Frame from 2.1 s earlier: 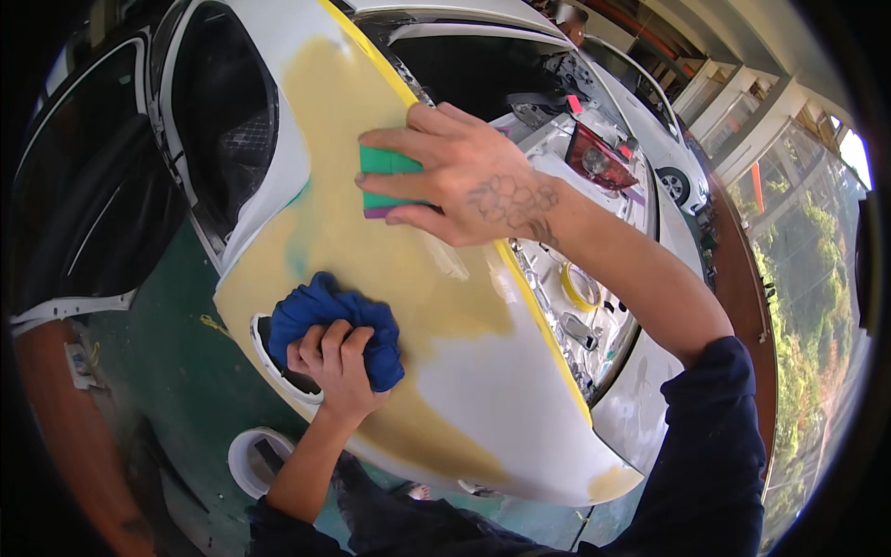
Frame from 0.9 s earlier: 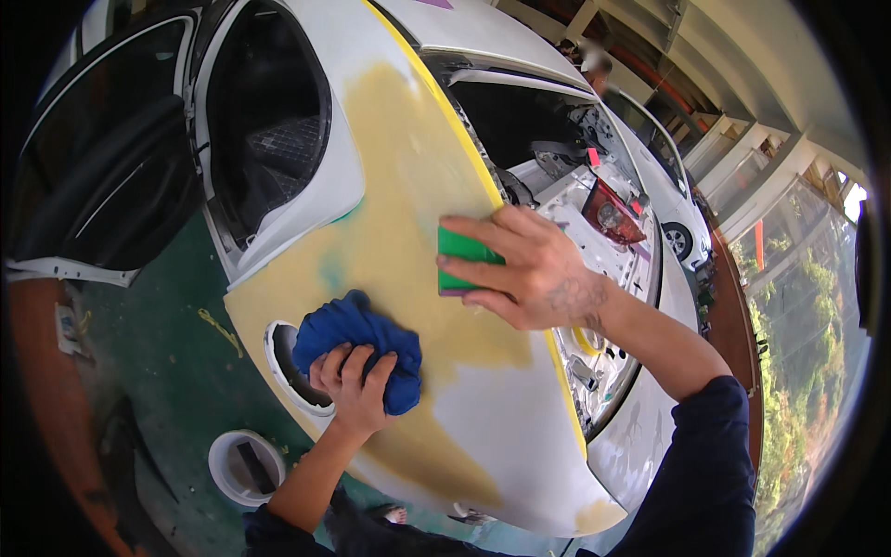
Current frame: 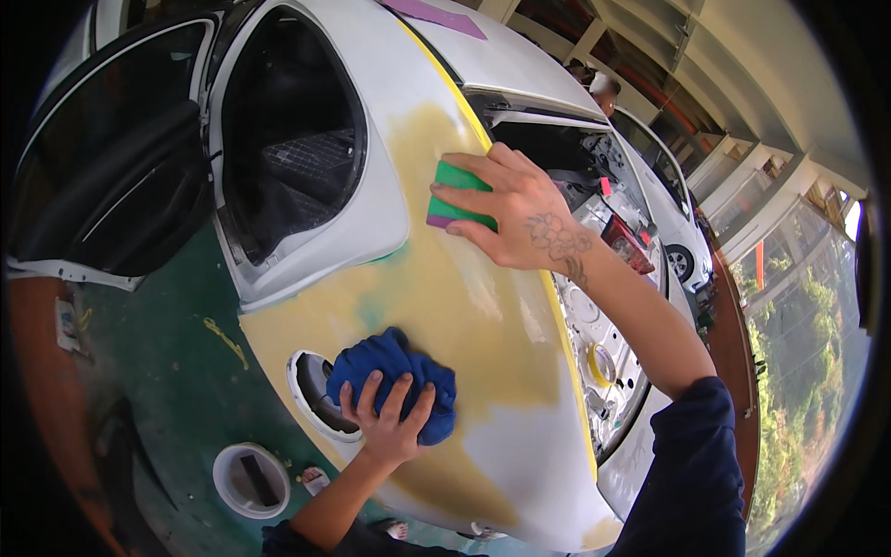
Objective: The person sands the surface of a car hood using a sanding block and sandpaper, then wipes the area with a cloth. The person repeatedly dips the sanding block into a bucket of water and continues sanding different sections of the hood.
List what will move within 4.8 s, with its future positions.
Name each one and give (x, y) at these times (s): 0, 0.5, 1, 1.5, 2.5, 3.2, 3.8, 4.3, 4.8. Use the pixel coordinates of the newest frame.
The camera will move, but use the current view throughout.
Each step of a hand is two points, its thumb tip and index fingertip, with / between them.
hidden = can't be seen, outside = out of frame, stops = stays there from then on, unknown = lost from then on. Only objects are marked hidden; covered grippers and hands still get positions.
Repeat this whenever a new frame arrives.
blue cloth: (391, 373) (389, 376) (386, 375) (365, 355) (379, 394) (402, 478) (414, 500) stops
green and black sanding block: (462, 194) (482, 219) (479, 268) (519, 379) (511, 342) (513, 389) (519, 374) (519, 346) (457, 376)
purple sandpaper sheet: (441, 221) (460, 250) (460, 303) (497, 409) (491, 369) (499, 410) (502, 393) (499, 361) (441, 388)
left hand: (428, 413)/(431, 391) (426, 416)/(430, 395) (430, 418)/(420, 369) (401, 361)/(407, 339) (410, 402)/(401, 387) (425, 479)/(412, 470) (439, 502)/(427, 494) (447, 502)/(438, 494) (443, 499)/(439, 488)
right hand: (467, 243)/(455, 209) (481, 255)/(464, 218) (479, 295)/(463, 261) (512, 403)/(498, 378) (517, 394)/(511, 363) (507, 404)/(492, 378) (508, 377)/(495, 351) (506, 366)/(494, 340) (460, 408)/(449, 381)

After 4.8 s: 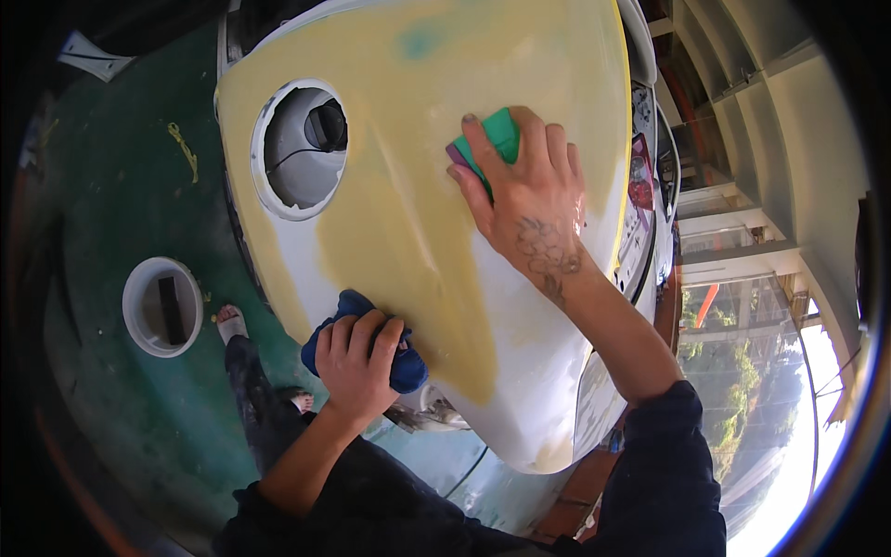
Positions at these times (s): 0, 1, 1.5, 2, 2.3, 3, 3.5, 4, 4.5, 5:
blue cloth: (363, 334) (351, 374) (370, 379) (536, 389) (538, 417) (520, 382) (565, 412) stops
green and black sanding block: (487, 146) (517, 358) (486, 299) (466, 468) (469, 499) (460, 476) (503, 452) (494, 460) (529, 460) (528, 466)
purple sandpaper sheet: (459, 157) (495, 375) (464, 323) (443, 469) (455, 496) (458, 465) (510, 441) (502, 453) (539, 451) (537, 459)
left hand: (392, 341)/(396, 319) (370, 370)/(371, 354) (377, 372)/(379, 353) (530, 418)/(540, 413) (536, 463)/(534, 459) (491, 406)/(506, 410) (540, 426)/(546, 428) stops
right hand: (470, 197)/(477, 147) (486, 365)/(492, 330) (461, 332)/(470, 293) (431, 469)/(476, 454) (448, 489)/(488, 491) (447, 455)/(482, 473) (502, 433)/(518, 449) (500, 442)/(511, 457) (530, 453)/(535, 457) (536, 457)/(541, 457)

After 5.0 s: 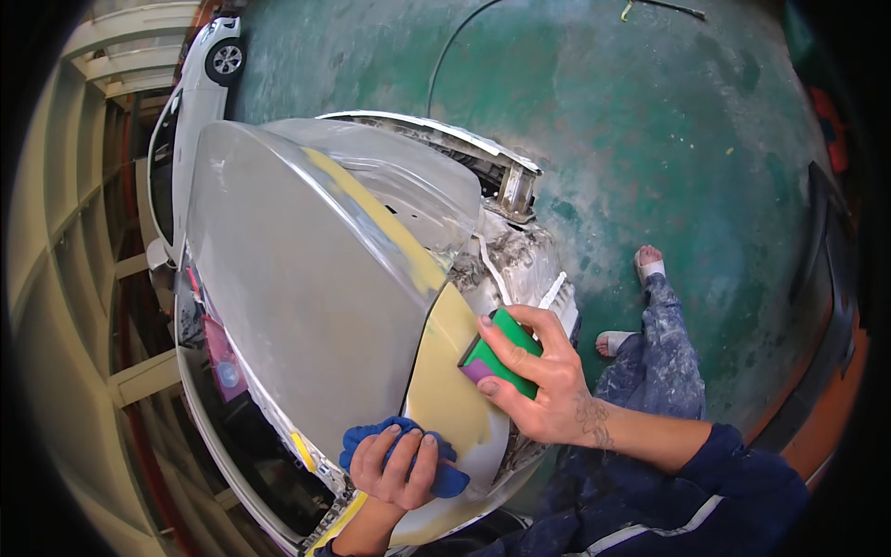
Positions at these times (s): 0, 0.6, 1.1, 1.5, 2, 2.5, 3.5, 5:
blue cloth: (404, 448) (402, 453) (387, 393) (396, 394) (382, 391) (366, 378) (357, 368) (350, 369)
green and black sanding block: (503, 354) (472, 335) (489, 345) (465, 306) (474, 309) (474, 297) (511, 288) (493, 316)
purple sandpaper sheet: (479, 372) (446, 357) (464, 370) (434, 325) (450, 329) (449, 318) (491, 302) (500, 329)
left hand: (441, 452)/(431, 439) (445, 462)/(428, 446) (421, 397)/(413, 391) (430, 396)/(403, 394) (415, 385)/(389, 348) (401, 372)/(388, 342) (392, 402)/(342, 364) (388, 404)/(355, 377)
right hand: (477, 380)/(474, 322) (459, 376)/(451, 309) (466, 384)/(462, 319) (454, 360)/(449, 294) (454, 343)/(451, 287) (454, 344)/(452, 286) (492, 319)/(494, 265) (501, 347)/(462, 295)

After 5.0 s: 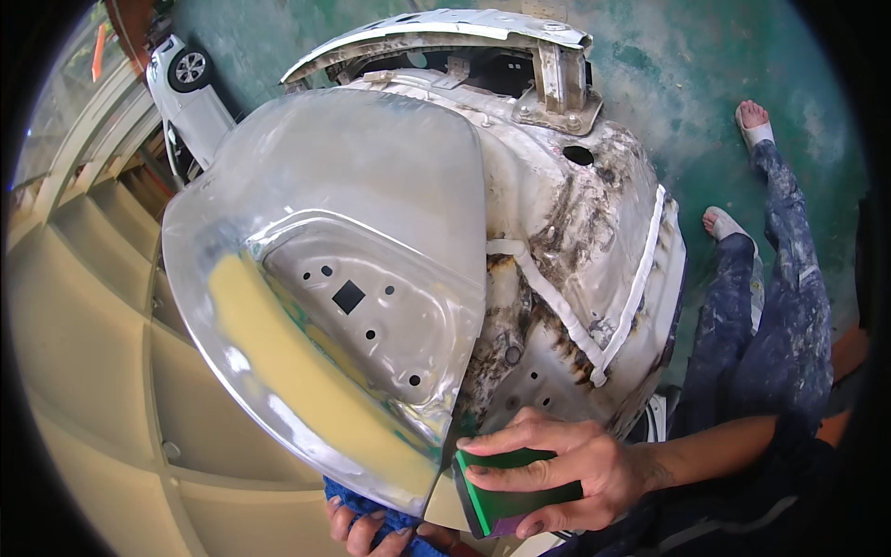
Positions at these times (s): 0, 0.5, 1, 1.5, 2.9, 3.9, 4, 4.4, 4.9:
blue cloth: (383, 515) (349, 404) (545, 393) (537, 439) (554, 108) (574, 152) (568, 154) (548, 137) (544, 156)
green and black sanding block: (515, 487) (614, 372) hidden hidden hidden hidden hidden hidden hidden
purple sandpaper sheet: (512, 526) (659, 453) (844, 267) hidden outside (249, 22) (247, 25) outside (231, 51)
left hand: (427, 530)/(384, 535) (361, 434)/(291, 424) (579, 476)/(574, 478) (519, 473)/(495, 485) (462, 216)/(528, 255) (480, 254)/(523, 279) (484, 256)/(524, 283) (473, 249)/(514, 288) (509, 316)/(533, 312)
right hand: (512, 540)/(465, 478) (635, 448)/(608, 384) (832, 244)/(821, 205) unknown

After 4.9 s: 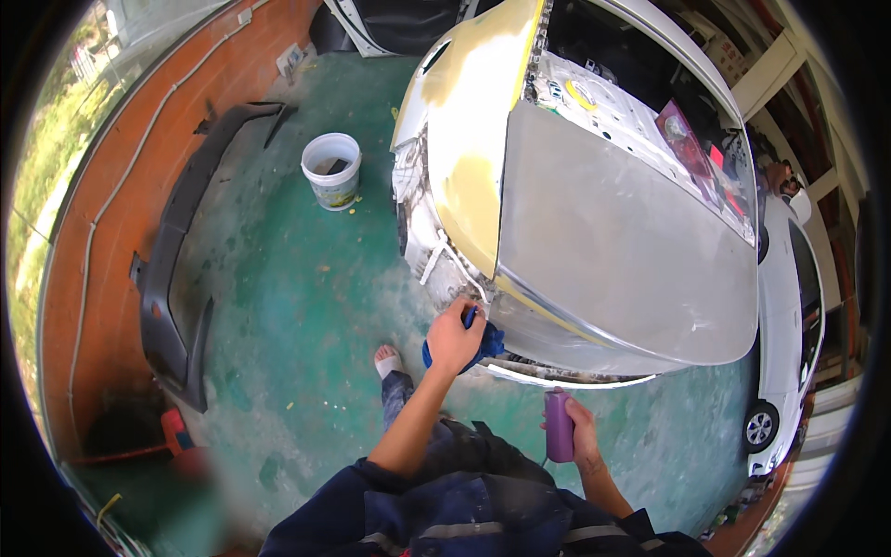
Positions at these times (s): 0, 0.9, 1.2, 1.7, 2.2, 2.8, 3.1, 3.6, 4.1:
blue cloth: (473, 341) (639, 216) stops
green and black sanding block: hidden hidden hidden (619, 246) (616, 270) stops
purple sandpaper sheet: (558, 425) (585, 387) (627, 294) (632, 282) (463, 281) (452, 319) (454, 310) (455, 304) (440, 310)
left hand: (480, 315)/(474, 307) (572, 358)/(561, 333) (614, 307)/(598, 282) (649, 327)/(613, 247) (452, 288)/(448, 275) (452, 300)/(453, 277) (453, 289)/(459, 264) (472, 248)/(466, 240) (474, 254)/(457, 256)
right hand: (570, 399)/(554, 392) (602, 368)/(600, 342) (636, 273)/(633, 251) (621, 298)/(632, 257) (551, 344)/(554, 311) (462, 338)/(470, 307) (468, 324)/(474, 297) (469, 317)/(472, 297) (468, 308)/(458, 301)

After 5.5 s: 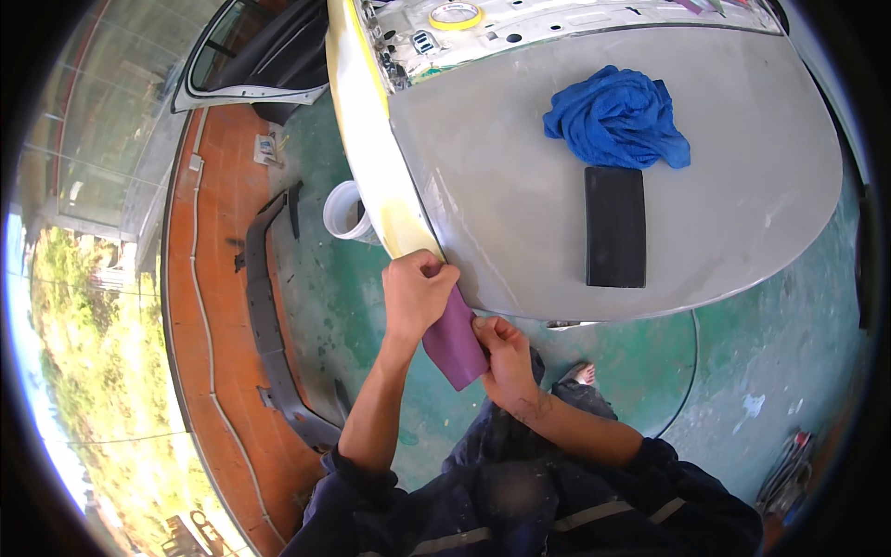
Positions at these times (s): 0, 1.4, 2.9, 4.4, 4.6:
purple sandpaper sheet: (455, 341) (455, 330) (468, 350) (510, 325) (520, 329)
left hand: (445, 268)/(437, 278) (447, 264)/(439, 273) (453, 279)/(441, 293) (497, 309)/(482, 308) (496, 315)/(481, 314)
right hand: (478, 324)/(478, 338) (478, 317)/(474, 330) (487, 320)/(486, 331) (508, 315)/(502, 316) (532, 308)/(521, 311)

